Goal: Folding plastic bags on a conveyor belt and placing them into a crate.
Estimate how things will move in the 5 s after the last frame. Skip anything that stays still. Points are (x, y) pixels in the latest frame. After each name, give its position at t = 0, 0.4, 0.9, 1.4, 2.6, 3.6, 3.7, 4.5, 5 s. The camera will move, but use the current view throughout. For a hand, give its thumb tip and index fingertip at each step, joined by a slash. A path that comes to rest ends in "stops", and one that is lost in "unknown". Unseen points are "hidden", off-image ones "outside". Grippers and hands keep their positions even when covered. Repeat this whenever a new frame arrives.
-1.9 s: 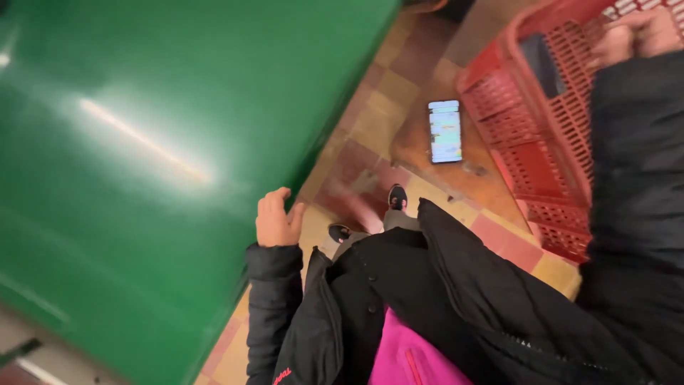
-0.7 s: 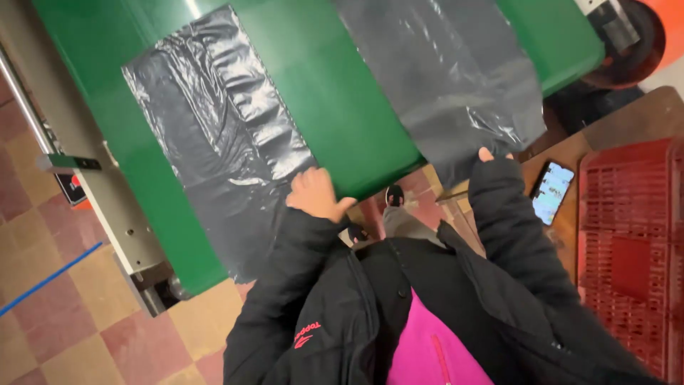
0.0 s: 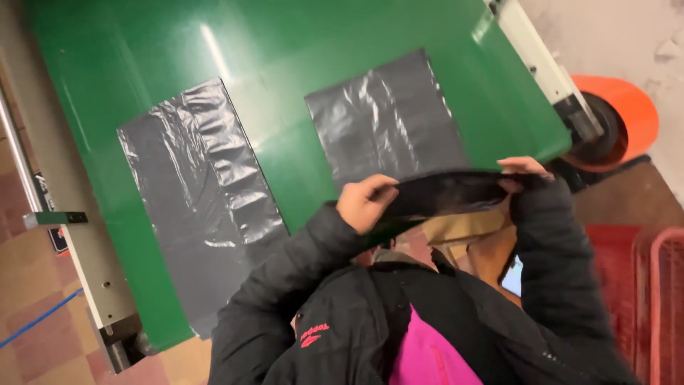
dark gray plastic bag: (401, 139) (390, 116) (389, 105) (390, 118) (432, 127) (386, 183) (407, 186) stops
dark gray plastic bag: (203, 203) (203, 203) (203, 203) (203, 203) (203, 203) (203, 203) (279, 205) (313, 177) (334, 198)
left hand: (393, 192)/(393, 184) (322, 103)/(316, 98) (334, 95)/(313, 88) (313, 117)/(355, 116) (378, 183)/(374, 181) (343, 248)/(318, 230) (324, 296)/(287, 271) (228, 289)/(228, 283) (228, 179)/(224, 180)
right hand: (527, 168)/(518, 145) (424, 82)/(429, 69) (402, 71)/(410, 49) (411, 82)/(409, 75) (415, 186)/(407, 151) (397, 221)/(399, 195) (364, 272)/(346, 250) (343, 234)/(341, 222) (295, 150)/(294, 140)

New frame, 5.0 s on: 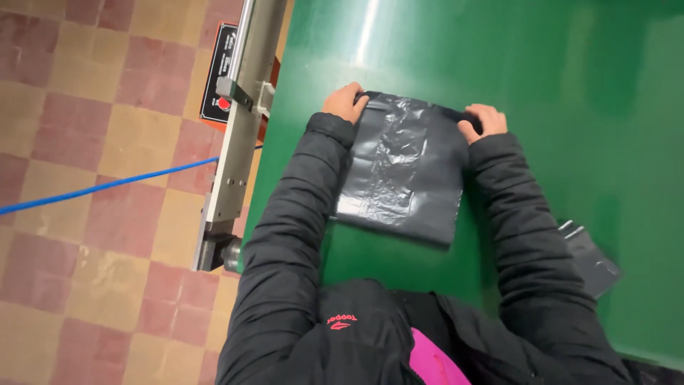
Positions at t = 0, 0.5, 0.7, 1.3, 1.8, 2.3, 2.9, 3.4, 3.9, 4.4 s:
dark gray plastic bag: (588, 260) (588, 260) (588, 260) (588, 260) (588, 260) (563, 263) (539, 265) outside hidden hidden
dark gray plastic bag: (404, 169) (394, 155) (387, 169) (414, 206) (417, 206) (536, 245) (509, 234) outside outside hidden
left hand: (368, 95)/(361, 92) (344, 112)/(380, 126) (297, 118)/(338, 128) (374, 244)/(370, 234) (411, 192)/(397, 176) (524, 227)/(513, 212) (515, 222)/(513, 210) outside (556, 369)/(578, 358) (518, 355)/(534, 334)
right hand: (462, 120)/(470, 110) (446, 129)/(451, 115) (434, 203)/(427, 194) (374, 240)/(368, 226) (406, 230)/(410, 223) (558, 265)/(591, 267) (547, 260)/(574, 252) outside outside (609, 380)/(584, 363)

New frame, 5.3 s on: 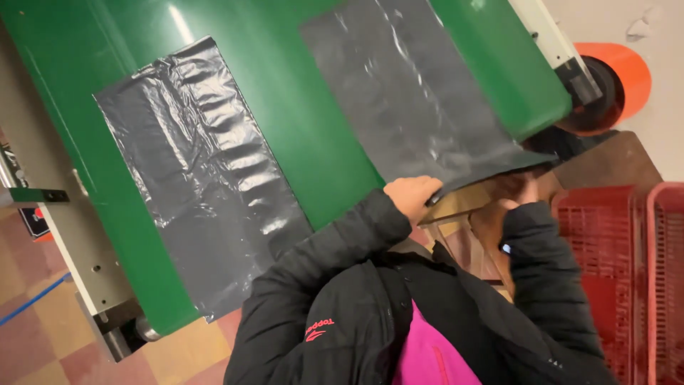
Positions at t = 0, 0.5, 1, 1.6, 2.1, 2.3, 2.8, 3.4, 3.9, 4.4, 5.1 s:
dark gray plastic bag: (411, 96) (416, 84) (419, 88) (411, 88) (445, 89) (429, 97) (405, 110) (385, 147) (416, 115) stops
dark gray plastic bag: (201, 176) (201, 176) (201, 176) (201, 176) (201, 176) (201, 176) (201, 176) (201, 176) (231, 180) (263, 156) (284, 165)
left hand: (432, 200)/(438, 188) (345, 58)/(341, 61) (357, 59)/(340, 42) (307, 107)/(352, 104) (428, 112)/(418, 79) (411, 121)/(401, 88) (391, 180)/(388, 178) (357, 148)/(344, 150) (259, 268)/(238, 249) (225, 262)/(222, 254) (199, 128)/(196, 132)
right hand: (521, 163)/(507, 161) (451, 33)/(447, 14) (427, 41)/(433, 15) (458, 107)/(462, 94) (416, 118)/(422, 82) (421, 116)/(432, 83) (396, 178)/(383, 157) (406, 159)/(404, 161) (304, 239)/(282, 233) (339, 216)/(334, 211) (270, 98)/(270, 83)

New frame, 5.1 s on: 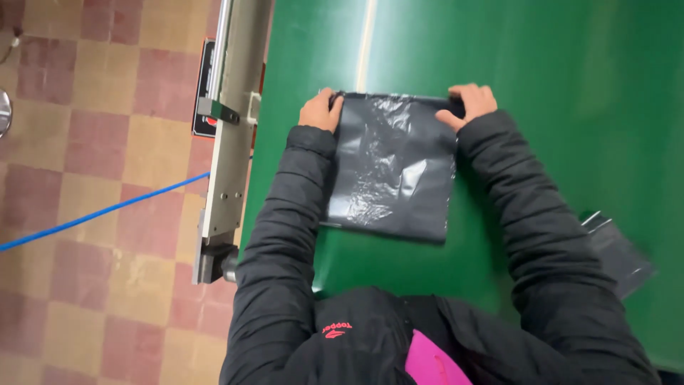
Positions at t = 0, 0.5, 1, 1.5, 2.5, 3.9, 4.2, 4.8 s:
dark gray plastic bag: (617, 255) (617, 255) (617, 255) (617, 255) hidden outside hidden hidden
dark gray plastic bag: (391, 166) (389, 157) (391, 162) (404, 191) (532, 218) outside outside hidden
left hand: (341, 96)/(334, 96) (322, 112)/(367, 123) (332, 186)/(313, 156) (354, 261)/(354, 253) (549, 242)/(539, 226) outside (598, 347)/(624, 337) (537, 348)/(550, 330)
right hand: (441, 111)/(451, 93) (440, 122)/(444, 112) (443, 211)/(440, 208) (371, 255)/(364, 232) (592, 277)/(631, 282) outside outside (622, 309)/(600, 304)

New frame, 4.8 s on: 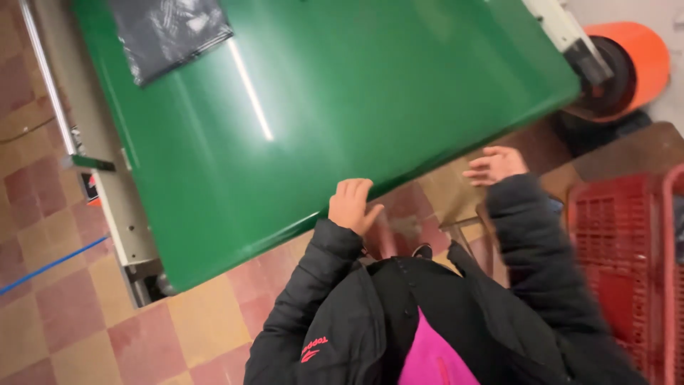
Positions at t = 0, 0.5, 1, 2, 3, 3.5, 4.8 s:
dark gray plastic bag: hidden (415, 66) (404, 92) (379, 107) (402, 111) (390, 125) (379, 164)
dark gray plastic bag: (171, 34) (171, 34) (171, 34) (171, 34) (171, 34) (171, 34) (191, 200)
left hand: (379, 205)/(369, 181) (394, 196)/(393, 158) (421, 187)/(429, 173) (343, 98)/(338, 85) (363, 170)/(359, 164) (364, 124)/(355, 128) (139, 261)/(138, 257)
right hand: (490, 148)/(476, 156) (493, 158)/(482, 165) (550, 158)/(539, 154) (398, 55)/(402, 34) (387, 161)/(385, 152) (412, 145)/(406, 132) (276, 217)/(272, 206)

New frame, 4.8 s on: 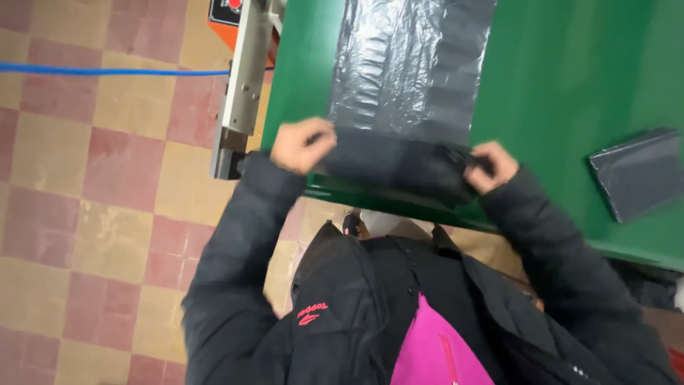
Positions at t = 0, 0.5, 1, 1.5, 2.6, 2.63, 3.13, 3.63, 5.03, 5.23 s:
dark gray plastic bag: (641, 174) (641, 174) (641, 174) (641, 174) (641, 174) (641, 174) (629, 183) (617, 191) hidden hidden
dark gray plastic bag: (406, 102) (396, 99) (401, 80) (413, 98) (448, 144) (458, 148) (618, 167) (626, 191) outside outside
left hand: (333, 138)/(331, 134) (347, 35)/(339, 30) (387, 51)/(398, 60) (338, 75)/(336, 65) (437, 118)/(431, 110) (449, 124)/(445, 116) (601, 139)/(588, 128) (596, 157)/(600, 146) (581, 213)/(571, 214) (573, 210)/(557, 219)
right hand: (468, 169)/(473, 156) (454, 45)/(461, 36) (443, 43)/(450, 30) (454, 128)/(451, 125) (431, 164)/(438, 158) (448, 166)/(460, 162) (631, 182)/(660, 188) (638, 202)/outside unknown

